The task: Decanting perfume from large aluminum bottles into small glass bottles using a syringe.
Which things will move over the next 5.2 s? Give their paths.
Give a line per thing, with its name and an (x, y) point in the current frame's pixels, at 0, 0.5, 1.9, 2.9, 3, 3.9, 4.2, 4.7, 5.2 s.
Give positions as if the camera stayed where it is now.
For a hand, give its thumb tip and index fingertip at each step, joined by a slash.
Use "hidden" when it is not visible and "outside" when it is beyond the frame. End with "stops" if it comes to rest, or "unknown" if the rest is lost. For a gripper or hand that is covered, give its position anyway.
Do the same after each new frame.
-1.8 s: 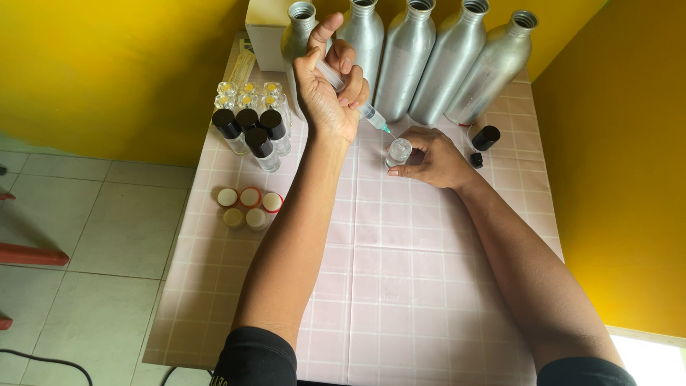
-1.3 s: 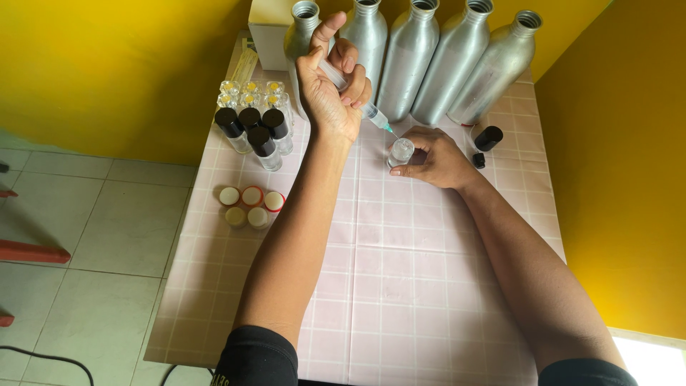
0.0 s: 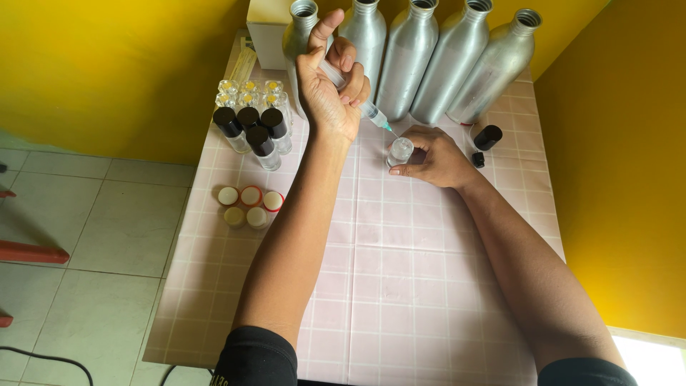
left hand: (316, 43)/(335, 13) (316, 43)/(335, 14) (319, 44)/(333, 16) (318, 44)/(334, 17) (317, 42)/(335, 16) (327, 38)/(335, 15) (329, 42)/(335, 15) stops

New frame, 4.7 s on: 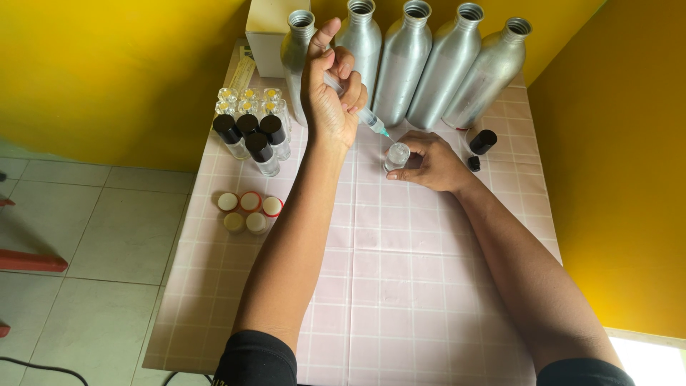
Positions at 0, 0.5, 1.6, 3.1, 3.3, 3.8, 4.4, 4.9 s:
left hand: (328, 52)/(332, 23) (331, 54)/(333, 22) (334, 56)/(332, 20) (333, 58)/(325, 8) (334, 58)/(325, 9) (335, 60)/(322, 8) stops

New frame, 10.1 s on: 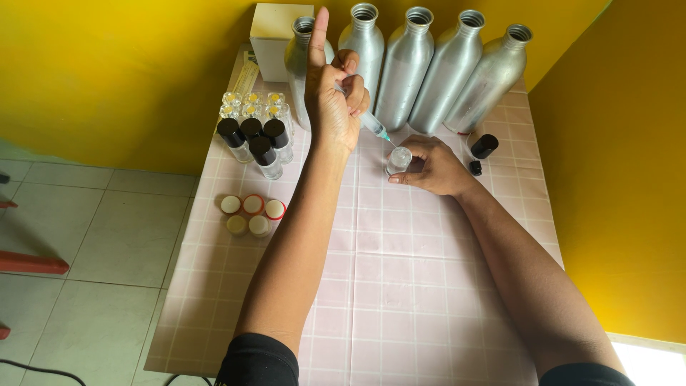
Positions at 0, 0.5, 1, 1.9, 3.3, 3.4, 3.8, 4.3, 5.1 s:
left hand: (343, 78)/(319, 12) (342, 76)/(319, 12) (343, 76)/(319, 13) (344, 78)/(320, 15) (344, 72)/(319, 15) (344, 71)/(319, 15) (344, 70)/(319, 15) (346, 75)/(320, 16) (331, 69)/outside
right hand: (392, 184)/(391, 161) (392, 184)/(392, 161) (392, 185)/(389, 160) (392, 184)/(391, 161) (392, 185)/(391, 161) (392, 184)/(392, 161) (392, 185)/(391, 161) (392, 185)/(393, 162) (464, 135)/(418, 129)

